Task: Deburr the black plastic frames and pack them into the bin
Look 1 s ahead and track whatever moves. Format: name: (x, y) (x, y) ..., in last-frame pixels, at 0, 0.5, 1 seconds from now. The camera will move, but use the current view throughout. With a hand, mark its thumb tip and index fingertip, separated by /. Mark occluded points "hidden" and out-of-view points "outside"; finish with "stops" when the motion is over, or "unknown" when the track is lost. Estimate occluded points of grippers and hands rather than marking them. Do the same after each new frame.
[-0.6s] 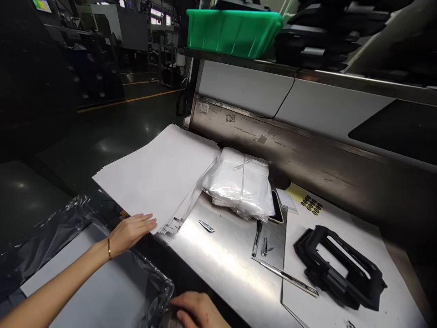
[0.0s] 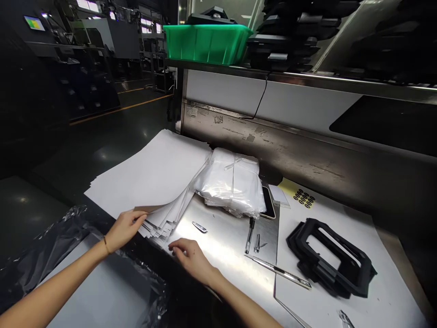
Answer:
left hand: (148, 217)/(151, 216) (139, 196)/(143, 191) (139, 198)/(149, 188)
right hand: (177, 248)/(167, 249) (151, 240)/(147, 224) (152, 226)/(153, 217)

